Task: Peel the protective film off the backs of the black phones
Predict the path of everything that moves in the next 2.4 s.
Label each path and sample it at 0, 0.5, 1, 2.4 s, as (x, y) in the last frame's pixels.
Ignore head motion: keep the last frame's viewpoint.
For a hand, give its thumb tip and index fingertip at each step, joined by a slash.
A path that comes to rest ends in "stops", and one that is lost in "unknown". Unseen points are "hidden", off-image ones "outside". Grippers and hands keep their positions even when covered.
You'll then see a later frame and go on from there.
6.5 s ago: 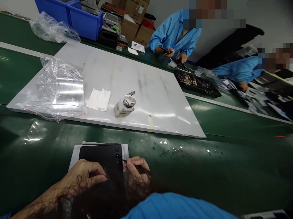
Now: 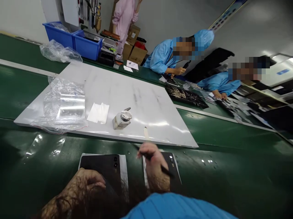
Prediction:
black tweezers: (157, 163) hidden hidden (135, 167)
right hand: (151, 153)/(140, 152) (119, 186)/(121, 186) (122, 175)/(124, 181) (126, 162)/(129, 164)

